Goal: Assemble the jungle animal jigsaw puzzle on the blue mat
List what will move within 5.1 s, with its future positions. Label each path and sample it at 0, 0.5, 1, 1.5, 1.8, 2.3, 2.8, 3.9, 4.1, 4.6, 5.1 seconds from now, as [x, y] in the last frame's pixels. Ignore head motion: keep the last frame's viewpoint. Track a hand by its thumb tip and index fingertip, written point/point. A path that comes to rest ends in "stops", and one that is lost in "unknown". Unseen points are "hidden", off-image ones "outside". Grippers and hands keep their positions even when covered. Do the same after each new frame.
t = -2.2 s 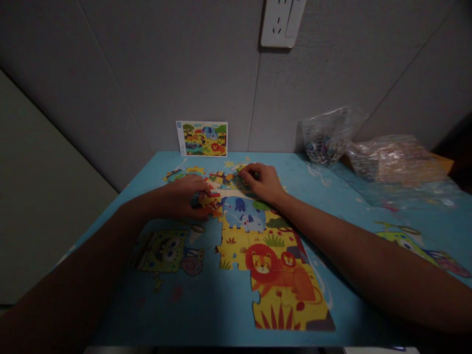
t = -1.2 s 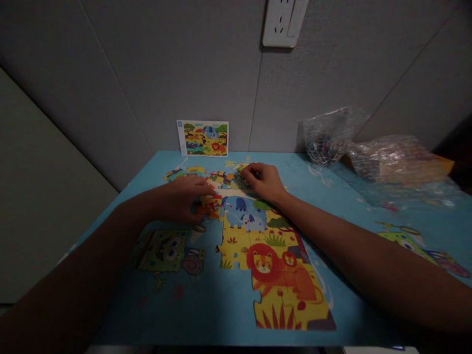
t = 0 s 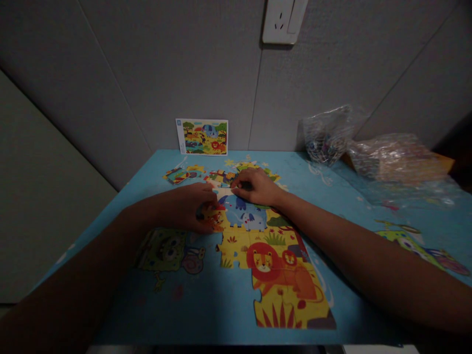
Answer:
orange and yellow puzzle piece: [211, 217] [211, 218] [197, 218] [191, 216] [191, 217] [189, 198] hidden hidden [191, 195] hidden hidden
orange and purple puzzle piece: [227, 179] [227, 179] [227, 179] [227, 179] [227, 179] [227, 179] [227, 179] [224, 181] [200, 168] hidden hidden
left hand: [213, 229]/[213, 213] [213, 229]/[213, 211] [199, 231]/[198, 211] [189, 228]/[192, 209] [189, 227]/[193, 210] [185, 209]/[191, 197] [215, 184]/[218, 173] [216, 182]/[219, 165] [197, 166]/[197, 157] [216, 186]/[218, 178] [224, 184]/[223, 166]
right hand: [235, 190]/[233, 190] [235, 190]/[233, 191] [236, 190]/[234, 191] [236, 189]/[234, 191] [237, 189]/[235, 191] [239, 188]/[236, 191] [248, 172]/[247, 166] [234, 181]/[226, 175] [235, 185]/[229, 171] [245, 175]/[251, 164] [244, 163]/[247, 159]

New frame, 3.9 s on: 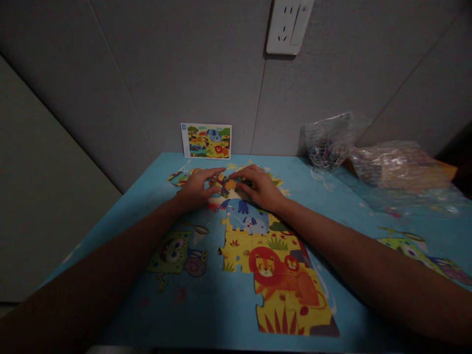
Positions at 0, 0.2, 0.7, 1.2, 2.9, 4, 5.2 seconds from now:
orange and purple puzzle piece: [226, 185] [204, 171] hidden hidden hidden hidden hidden
yellow puzzle piece with green patch: hidden hidden [246, 174] [241, 168] [212, 168] [227, 174] hidden
left hand: [219, 186]/[222, 169] [201, 169]/[200, 161] [218, 189]/[221, 181] [227, 187]/[226, 170] [206, 170]/[201, 166] [220, 176]/[213, 175] [218, 177]/[215, 183]
right hand: [237, 185]/[229, 179] [238, 189]/[231, 175] [248, 179]/[253, 168] [247, 167]/[249, 163] [268, 161]/[266, 166] [245, 173]/[245, 169] [239, 187]/[236, 192]

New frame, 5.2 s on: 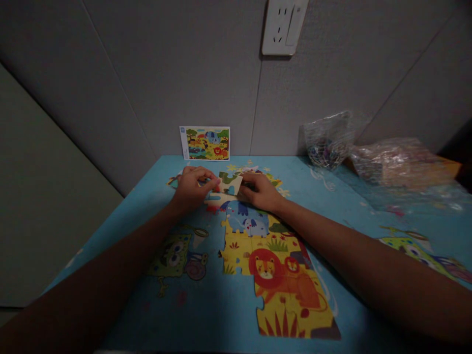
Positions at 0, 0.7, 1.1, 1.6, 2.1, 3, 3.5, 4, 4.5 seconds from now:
cream sky puzzle piece with treetop: [229, 184] [198, 169] [215, 192] [221, 212] [218, 210] [218, 202] [219, 200] [214, 204] [214, 204]
assembled lion and elephant puzzle section: [274, 259] [274, 259] [308, 279] [307, 279] [301, 262] stops
left hand: [217, 180]/[214, 186] [191, 166]/[189, 171] [214, 202]/[215, 186] [224, 226]/[224, 209] [223, 222]/[226, 203] [229, 212]/[226, 206] [228, 209]/[225, 205] [188, 171]/[178, 169] [194, 176]/[186, 172]
right hand: [238, 189]/[236, 194] [213, 217]/[203, 199] [236, 227]/[226, 203] [242, 219]/[233, 206] [244, 226]/[236, 211] [242, 216]/[238, 211] [241, 212]/[236, 208] [242, 209]/[240, 211] [245, 206]/[240, 209]

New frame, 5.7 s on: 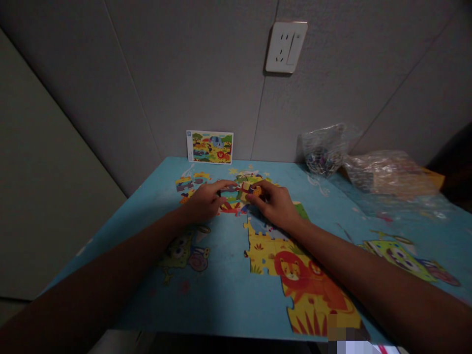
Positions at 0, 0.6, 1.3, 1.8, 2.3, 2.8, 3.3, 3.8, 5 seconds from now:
orange and purple puzzle piece: [249, 192] [245, 196] [262, 182] [270, 179] [264, 182] [241, 198] hidden hidden hidden
left hand: [222, 200]/[236, 187] [231, 202]/[237, 181] [193, 182]/[186, 176] [196, 204]/[191, 193] [195, 195]/[188, 190] [235, 203]/[234, 200] [187, 182]/[182, 176] [218, 193]/[219, 184] [216, 188]/[210, 179]
right hand: [249, 195]/[249, 192] [247, 200]/[245, 195] [263, 186]/[263, 186] [272, 182]/[274, 178] [268, 186]/[267, 186] [245, 203]/[246, 203] [265, 185]/[263, 187] [268, 189]/[263, 186] [266, 189]/[263, 186]

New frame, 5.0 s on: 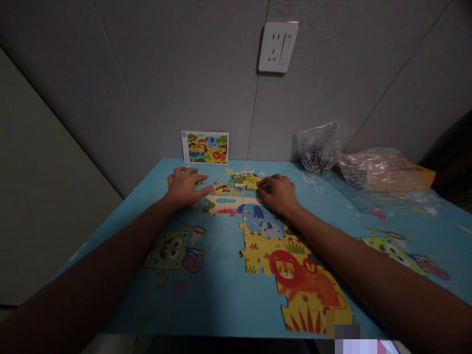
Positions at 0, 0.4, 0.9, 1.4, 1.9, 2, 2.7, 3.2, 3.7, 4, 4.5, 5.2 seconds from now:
yellow puzzle piece with small dark animal: [221, 188] [221, 188] [221, 188] [221, 188] [224, 185] [232, 189] [230, 196] [230, 197] [231, 198] [231, 204] [230, 222] [232, 227]
left hand: [212, 188]/[206, 180] [215, 192]/[210, 191] [217, 190]/[209, 186] [215, 192]/[208, 188] [215, 186]/[213, 182] [218, 186]/[221, 183] [222, 199]/[230, 184] [222, 205]/[230, 184] [223, 207]/[228, 186] [223, 213]/[226, 193] [223, 236]/[226, 212] [223, 241]/[229, 216]
right hand: [262, 189]/[258, 186] [260, 190]/[256, 187] [259, 190]/[254, 188] [259, 191]/[253, 189] [254, 190]/[249, 182] [247, 194]/[242, 174] [241, 204]/[234, 184] [239, 207]/[233, 185] [239, 208]/[233, 186] [241, 202]/[236, 192] [241, 209]/[236, 205] [241, 215]/[237, 214]

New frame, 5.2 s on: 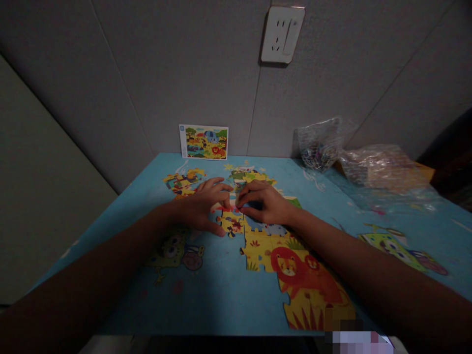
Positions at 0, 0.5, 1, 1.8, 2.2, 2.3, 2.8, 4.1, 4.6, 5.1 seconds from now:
left hand: [223, 238]/[229, 212] [222, 238]/[229, 213] [222, 241]/[229, 213] [223, 240]/[229, 213] [223, 240]/[229, 214] [224, 241]/[228, 214] [225, 240]/[228, 214] [230, 228]/[236, 220] unknown

